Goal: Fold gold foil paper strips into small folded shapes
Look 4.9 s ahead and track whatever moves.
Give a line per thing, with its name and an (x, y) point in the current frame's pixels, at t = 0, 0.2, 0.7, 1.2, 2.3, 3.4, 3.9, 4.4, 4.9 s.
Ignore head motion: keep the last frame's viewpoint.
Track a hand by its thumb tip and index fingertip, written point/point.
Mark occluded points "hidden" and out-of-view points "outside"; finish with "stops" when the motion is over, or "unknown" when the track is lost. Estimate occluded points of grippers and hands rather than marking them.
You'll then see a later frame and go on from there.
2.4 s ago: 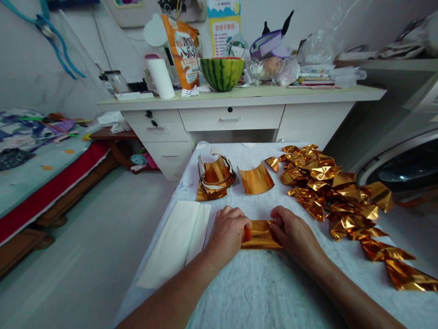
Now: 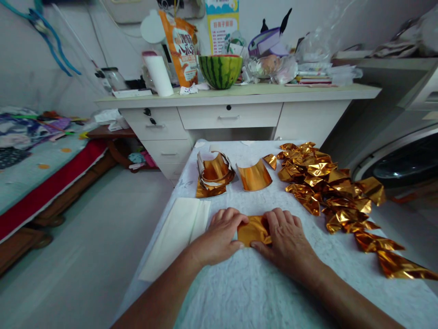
left hand: (240, 244)/(248, 226) (240, 244)/(249, 226) (239, 245)/(250, 226) (238, 243)/(244, 245) (248, 239)/(246, 243) (246, 239)/(248, 244) (248, 237)/(247, 242) stops
right hand: (253, 241)/(265, 227) (266, 239)/(274, 219) (286, 237)/(284, 216) (263, 247)/(264, 243) (262, 239)/(262, 244) (271, 238)/(272, 246) (274, 236)/(274, 242) stops

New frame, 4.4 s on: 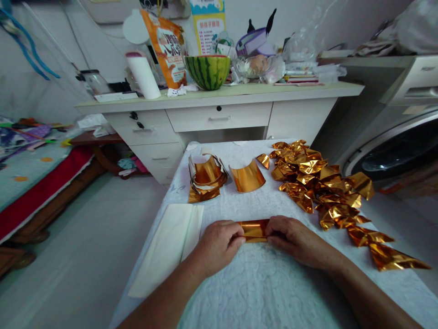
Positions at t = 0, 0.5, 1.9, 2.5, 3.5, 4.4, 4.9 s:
left hand: (241, 240)/(242, 244) (242, 238)/(242, 244) (237, 237)/(235, 245) (236, 236)/(233, 244) (235, 235)/(233, 241) (236, 237)/(244, 242) (235, 238)/(236, 236)
right hand: (271, 239)/(271, 244) (271, 240)/(270, 244) (270, 232)/(273, 237) (270, 232)/(274, 238) (270, 232)/(273, 238) (269, 239)/(261, 246) (245, 236)/(256, 237)

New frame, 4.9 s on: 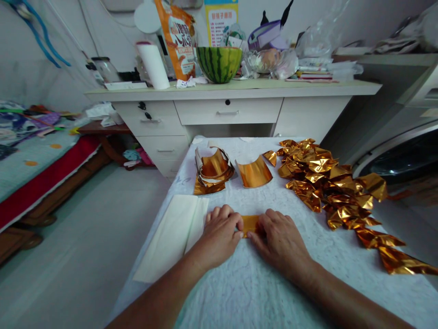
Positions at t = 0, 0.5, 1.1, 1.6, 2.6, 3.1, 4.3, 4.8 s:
gold foil paper sheet: (253, 227) (253, 226) (257, 226) (259, 226) (259, 224) (258, 221) (258, 223) (250, 209)
left hand: (239, 232)/(240, 230) (241, 235)/(240, 231) (239, 235)/(240, 232) (236, 235)/(240, 232) (245, 228)/(244, 224) (245, 217)/(241, 214) (268, 239)/(266, 223) (250, 224)/(253, 221)
right hand: (250, 231)/(260, 232) (252, 232)/(260, 232) (273, 230)/(269, 215) (285, 231)/(275, 216) (278, 225)/(282, 230) (280, 218)/(281, 219) (273, 231)/(264, 222) (272, 240)/(259, 227)

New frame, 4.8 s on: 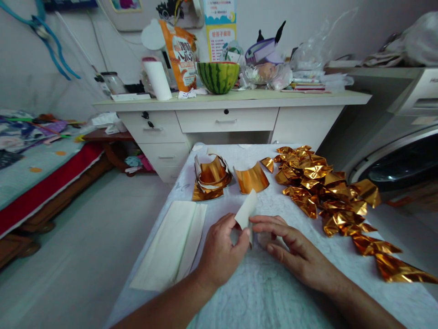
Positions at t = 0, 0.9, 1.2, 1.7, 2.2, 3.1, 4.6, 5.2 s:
gold foil paper sheet: (246, 215) (255, 226) (256, 225) (251, 227) (251, 237) (252, 232) stops
left hand: (246, 230)/(249, 228) (239, 220)/(232, 213) (239, 221)/(238, 221) (236, 223)/(236, 220) (234, 234)/(239, 230) (254, 245)/(252, 242) (242, 234)/(243, 239) (241, 234)/(243, 239)
right hand: (267, 246)/(255, 233) (278, 221)/(283, 215) (279, 223)/(277, 226) (274, 234)/(265, 225) (278, 242)/(264, 237) (266, 238)/(263, 244) (263, 231)/(264, 229) (262, 231)/(260, 227)

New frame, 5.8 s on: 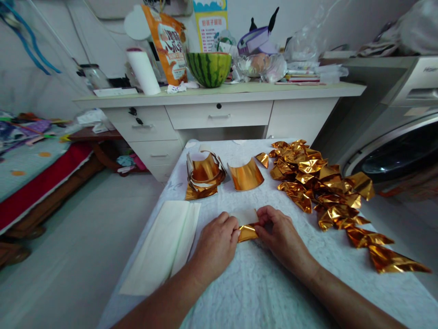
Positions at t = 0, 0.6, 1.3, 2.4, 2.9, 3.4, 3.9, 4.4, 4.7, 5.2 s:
left hand: (236, 231)/(238, 236) (235, 229)/(237, 234) (234, 228)/(234, 231) (233, 228)/(233, 228) (237, 234)/(236, 233) (227, 239)/(234, 231) (222, 241)/(235, 230) stops
right hand: (258, 227)/(256, 219) (259, 226)/(256, 216) (259, 224)/(257, 214) (255, 225)/(250, 232) (249, 230)/(250, 229) (243, 232)/(250, 229) (235, 235)/(250, 229) (259, 231)/(257, 223) (267, 230)/(265, 218) (255, 237)/(252, 237)

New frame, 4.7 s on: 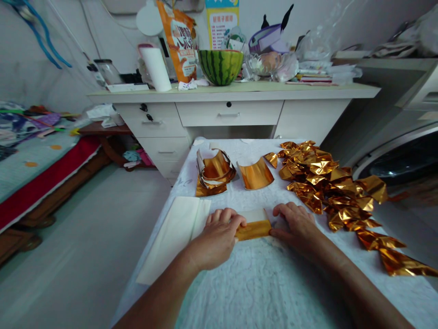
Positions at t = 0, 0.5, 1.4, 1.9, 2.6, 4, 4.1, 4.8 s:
gold foil paper sheet: (252, 224) (252, 226) (256, 221) (258, 223) (258, 232) (258, 231) (258, 231) (259, 235)
left hand: (232, 238)/(246, 228) (235, 238)/(246, 230) (245, 224)/(248, 227) (236, 218)/(246, 221) (249, 232)/(257, 235) (256, 247)/(260, 250) stops
right hand: (276, 229)/(274, 217) (266, 235)/(263, 235) (272, 227)/(270, 228) (272, 231)/(269, 236) (268, 253)/(259, 250) (268, 246)/(268, 248) (267, 246)/(266, 247) (275, 251)/(273, 255)

